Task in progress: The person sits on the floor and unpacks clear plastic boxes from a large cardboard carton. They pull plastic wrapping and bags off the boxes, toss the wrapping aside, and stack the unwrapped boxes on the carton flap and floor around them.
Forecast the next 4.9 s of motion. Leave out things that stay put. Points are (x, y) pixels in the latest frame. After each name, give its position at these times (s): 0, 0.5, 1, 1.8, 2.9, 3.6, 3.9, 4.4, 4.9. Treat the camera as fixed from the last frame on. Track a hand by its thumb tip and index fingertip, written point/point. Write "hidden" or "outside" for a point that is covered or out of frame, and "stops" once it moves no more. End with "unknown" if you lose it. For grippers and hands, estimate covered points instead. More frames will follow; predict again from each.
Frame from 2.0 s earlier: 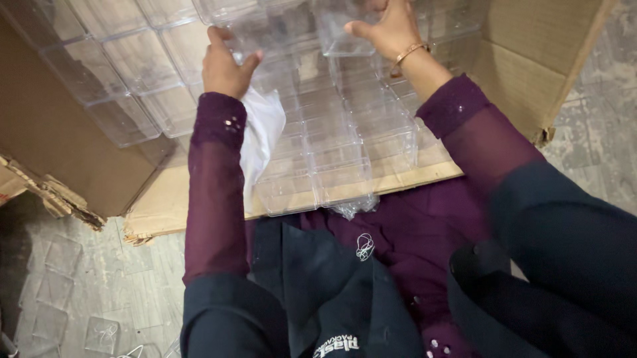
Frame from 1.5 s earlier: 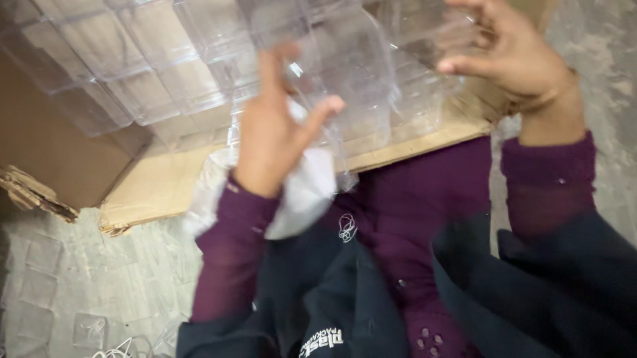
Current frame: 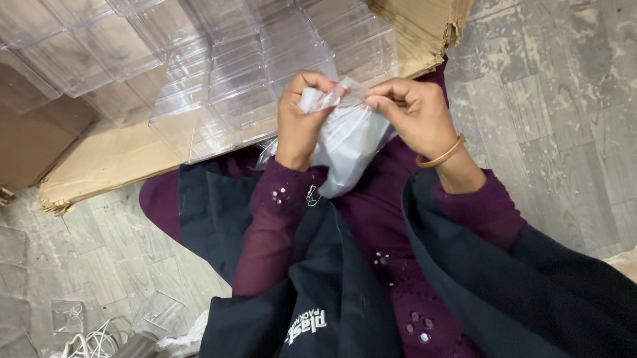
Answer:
bunch of thin plastic bags: (338, 154) (334, 169) (292, 159) (288, 144) (336, 165) (307, 169) (300, 159) (323, 167) (341, 153)
translucent plastic bag: (356, 129) (360, 139) (367, 109) (403, 171) hidden hidden hidden hidden hidden
translucent plastic bag: hidden hidden hidden hidden (356, 139) (351, 146) (339, 129) (397, 123) (448, 110)
left hand: (341, 97)/(334, 90) (319, 85)/(332, 94) (335, 86)/(333, 54) (385, 75)/(376, 72) (346, 95)/(351, 93) (297, 101)/(293, 111) (280, 99)/(264, 63) (323, 91)/(322, 88) (359, 79)/(359, 82)
right hand: (370, 100)/(368, 95) (411, 96)/(394, 98) (412, 49)/(401, 27) (435, 129)/(407, 125) (363, 116)/(362, 108) (402, 85)/(394, 99) (340, 55)/(319, 38) (378, 88)/(380, 74) (482, 109)/(457, 92)

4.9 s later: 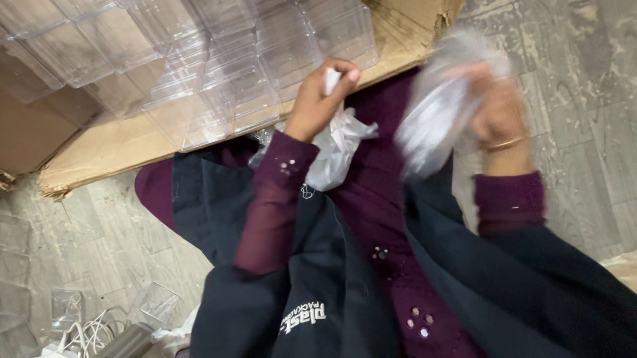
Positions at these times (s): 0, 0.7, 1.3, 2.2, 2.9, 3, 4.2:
bunch of thin plastic bags: (336, 147) (350, 131) (351, 149) (336, 150) (324, 125) (335, 138) (357, 130)
translucent plastic bag: hidden hidden (370, 124) (357, 135) (374, 90) (392, 113) (507, 3)
left hand: (354, 73)/(354, 77) (340, 61)/(360, 72) (361, 75)/(354, 81) (342, 74)/(350, 73) (314, 55)/(313, 32) (327, 60)/(330, 46) (339, 52)/(363, 61)
right hand: (476, 102)/(452, 87) (492, 38)/(487, 29) (387, 79)/(380, 77) (387, 68)/(381, 68) (380, 21)/(359, 3) (407, 40)/(398, 26) (519, 38)/(516, 31)

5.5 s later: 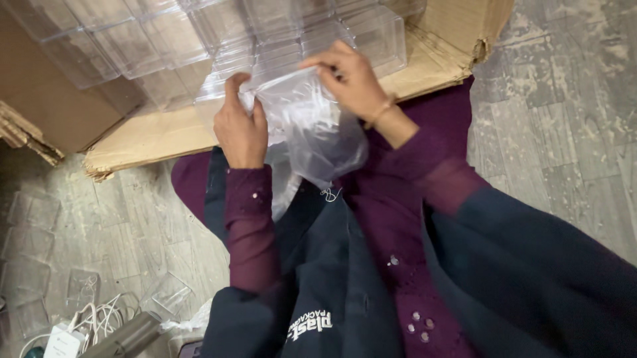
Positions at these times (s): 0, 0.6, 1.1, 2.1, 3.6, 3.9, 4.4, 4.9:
bunch of thin plastic bags: (281, 174) (319, 172) (322, 184) (326, 177) (299, 178) (314, 170) (347, 123) (346, 118)
translucent plastic bag: (317, 124) (374, 125) (451, 108) hidden hidden hidden hidden hidden
translucent plastic bag: hidden hidden hidden (340, 132) (327, 152) (356, 137) (415, 140) (517, 31)
left hand: (265, 103)/(255, 84) (320, 98)/(322, 98) (319, 95)/(321, 85) (324, 99)/(331, 87) (267, 108)/(267, 102) (298, 110)/(299, 107) (354, 59)/(355, 63) (317, 48)/(335, 58)
right hand: (322, 74)/(310, 65) (376, 90)/(375, 85) (493, 89)/(482, 72) (344, 105)/(344, 91) (334, 87)/(321, 79) (361, 100)/(353, 95) (450, 89)/(429, 92) (568, 42)/(586, 41)

